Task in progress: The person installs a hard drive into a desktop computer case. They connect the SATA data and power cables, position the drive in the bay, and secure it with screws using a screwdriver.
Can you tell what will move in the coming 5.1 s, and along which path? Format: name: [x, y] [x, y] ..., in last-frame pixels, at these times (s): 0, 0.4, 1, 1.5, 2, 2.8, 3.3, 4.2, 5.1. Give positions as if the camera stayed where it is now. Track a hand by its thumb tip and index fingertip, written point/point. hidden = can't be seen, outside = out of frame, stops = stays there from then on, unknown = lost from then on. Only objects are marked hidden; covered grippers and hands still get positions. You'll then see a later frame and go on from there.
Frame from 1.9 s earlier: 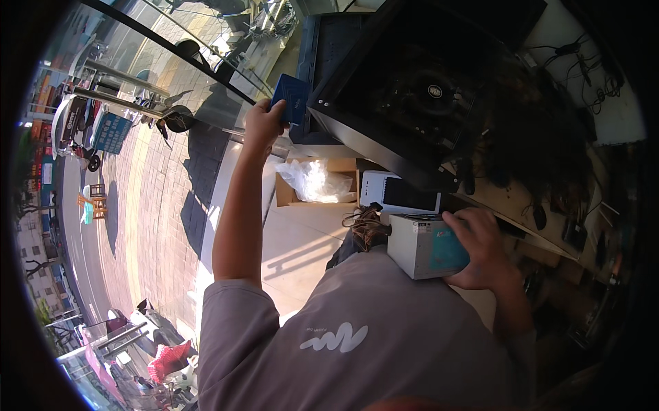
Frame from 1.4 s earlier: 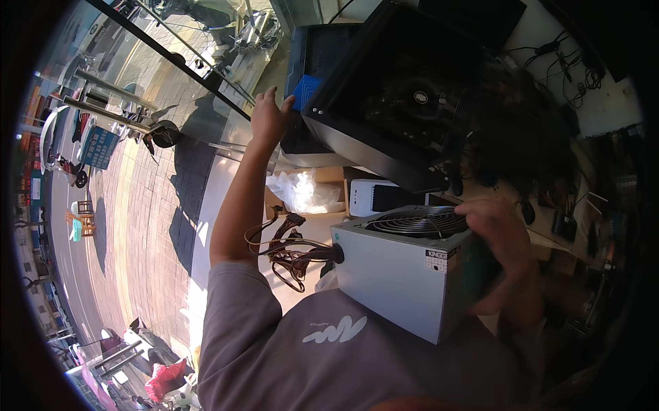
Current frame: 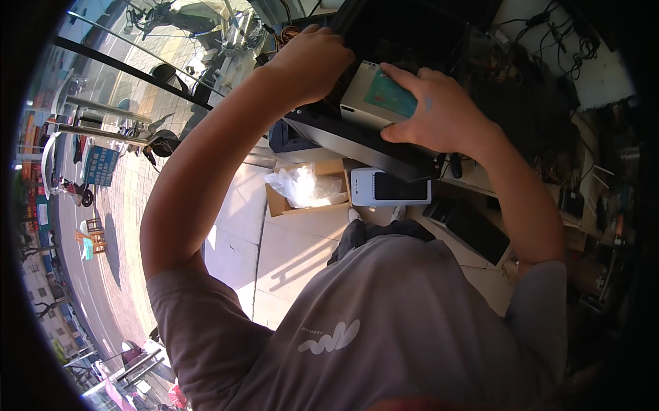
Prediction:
grey power supply with teal label: [381, 98] [391, 115] [389, 126] [396, 127] [395, 126] [387, 134] [349, 132] [392, 138] [419, 146]
bundle of coloured power supply cables: [291, 37] [309, 70] stops
left hand: [322, 64]/[347, 55] [365, 152]/[362, 117] [354, 170]/[358, 126] [358, 163]/[362, 119] [384, 124]/[346, 90] [356, 97]/[352, 98] [332, 87]/[331, 95] [353, 106]/[358, 92] [420, 189]/[433, 122]
right hand: [392, 134]/[393, 70] [391, 147]/[393, 100] [394, 184]/[397, 140] [421, 181]/[427, 138] [449, 160]/[460, 126] [429, 163]/[440, 132] [396, 198]/[418, 157] [415, 197]/[426, 158] [452, 165]/[452, 127]

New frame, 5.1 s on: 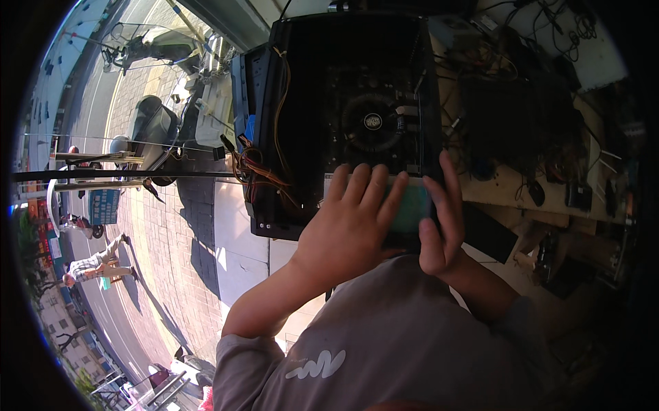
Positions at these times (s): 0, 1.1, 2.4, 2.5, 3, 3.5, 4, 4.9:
grey power supply with teal label: [389, 202] [358, 225] stops
bundle of coloured power supply cables: [259, 173] [259, 173] [313, 232] [317, 244] [272, 267] [259, 245] [267, 243] [272, 233]
left hand: [395, 245]/[403, 174] [239, 197]/[233, 196] [191, 253]/[223, 205] [200, 252]/[229, 208] [264, 278]/[260, 227] [227, 261]/[240, 235] [250, 235]/[232, 204] [229, 210]/[233, 201]
right hand: [428, 221]/[427, 176] [434, 170]/[454, 123] [339, 222]/[317, 207] [343, 229]/[318, 224] [297, 257]/[264, 245] [304, 245]/[266, 232] [291, 239]/[282, 227] [307, 227]/[307, 218]

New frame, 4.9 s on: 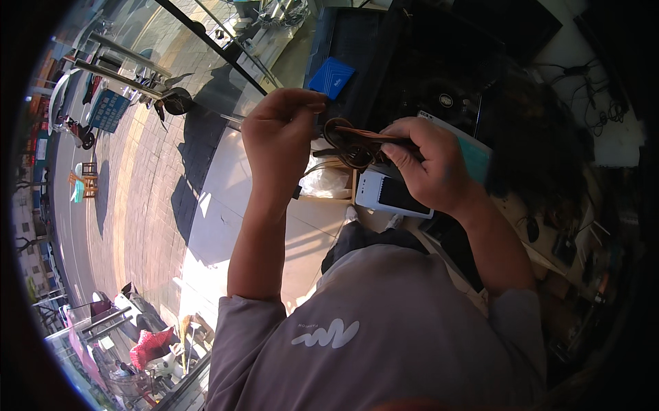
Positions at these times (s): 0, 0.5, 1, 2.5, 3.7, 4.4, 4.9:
bundle of coloured power supply cables: [352, 142] [363, 148] [361, 141] [402, 130] [410, 93] [419, 102] [429, 64]
left hand: [307, 110]/[317, 101] [345, 150]/[344, 120] [337, 129]/[344, 110] [379, 214]/[385, 189] [410, 77]/[415, 71] [457, 28]/[452, 20] [418, 105]/[425, 74]
right hand: [386, 150]/[389, 142] [397, 149]/[398, 143] [408, 158]/[409, 147] [439, 56]/[424, 56] [418, 97]/[406, 79] [437, 82]/[424, 76] [456, 72]/[439, 69]

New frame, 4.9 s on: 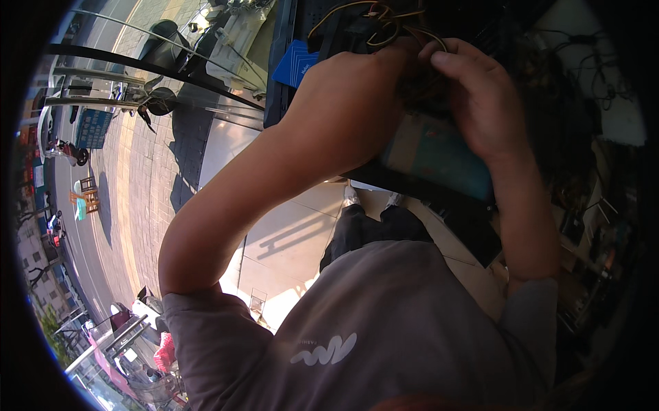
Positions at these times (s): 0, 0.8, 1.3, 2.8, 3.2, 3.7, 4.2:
bundle of coloured power supply cables: [407, 46] [423, 122] [318, 146] [321, 97] [306, 106] [383, 73] [427, 70]
left hand: [398, 99]/[405, 58] [393, 196]/[417, 179] [220, 168]/[236, 149] [329, 66]/[323, 56] [317, 108]/[312, 67] [288, 110]/[270, 73] [283, 115]/[262, 87]
right hand: [446, 54]/[421, 52] [437, 25]/[423, 31] [468, 49]/[452, 39] [533, 79]/[509, 68] [517, 107]/[507, 96] [536, 90]/[509, 71] [538, 63]/[505, 58]

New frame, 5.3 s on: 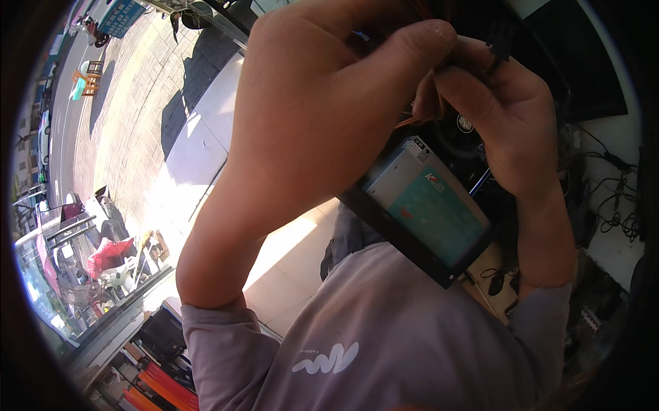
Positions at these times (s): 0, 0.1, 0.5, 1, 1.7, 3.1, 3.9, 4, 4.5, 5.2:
bundle of coloured power supply cables: [427, 87] [450, 86] [403, 132] [380, 150] [324, 195] [284, 176] [305, 175] [313, 172] [299, 1] [307, 178]
left hand: [432, 51]/[430, 53] [296, 35]/[327, 35] [318, 152]/[332, 144] [345, 152]/[354, 140] [394, 196]/[360, 103] [202, 316]/[239, 270] [380, 132]/[361, 129] [364, 132]/[353, 128] [339, 114]/[336, 123] [316, 200]/[304, 164]
right hand: [458, 71]/[419, 37] [481, 57]/[446, 21] [441, 142]/[418, 119] [398, 139]/[402, 142] [373, 237]/[345, 185] [308, 254]/[305, 237] [303, 238]/[301, 229] [305, 235]/[308, 228] [301, 234]/[309, 235] [310, 36]/[320, 9]

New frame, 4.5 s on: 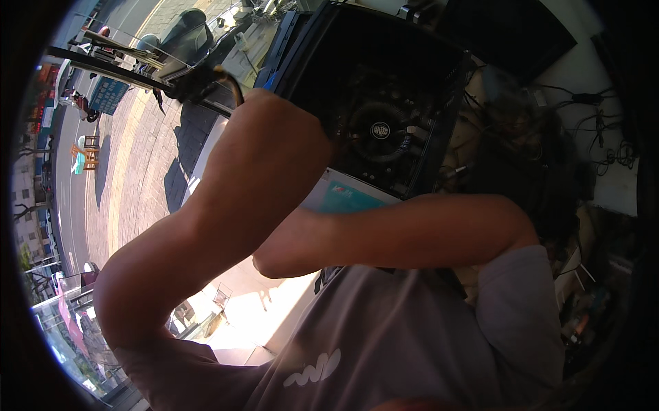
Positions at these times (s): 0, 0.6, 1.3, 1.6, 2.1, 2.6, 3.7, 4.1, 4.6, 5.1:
blue SSD box: [265, 78] [265, 104] [259, 90] [369, 132] [524, 224] [495, 224] [408, 333] [420, 336] [333, 326] [321, 326]
bundle of coloured power supply cables: [229, 84] [258, 203] [258, 203] [258, 203] [258, 203] [258, 203] [258, 203] [258, 203] [258, 203] hidden
closed black computer tower: hidden hidden hidden hidden [442, 285] [442, 285] [442, 285] [442, 285] [435, 276] [426, 278]
left hand: [274, 154]/[273, 161] [284, 223]/[271, 198] [269, 229]/[242, 207] [221, 246]/[200, 214] [321, 217]/[318, 194] [356, 308]/[356, 287] [409, 337]/[404, 337] [421, 345]/[420, 336] [338, 331]/[334, 325] [323, 332]/[321, 326]
right hand: [279, 253]/[286, 253] [253, 100]/[256, 76] [267, 85]/[261, 81] unknown

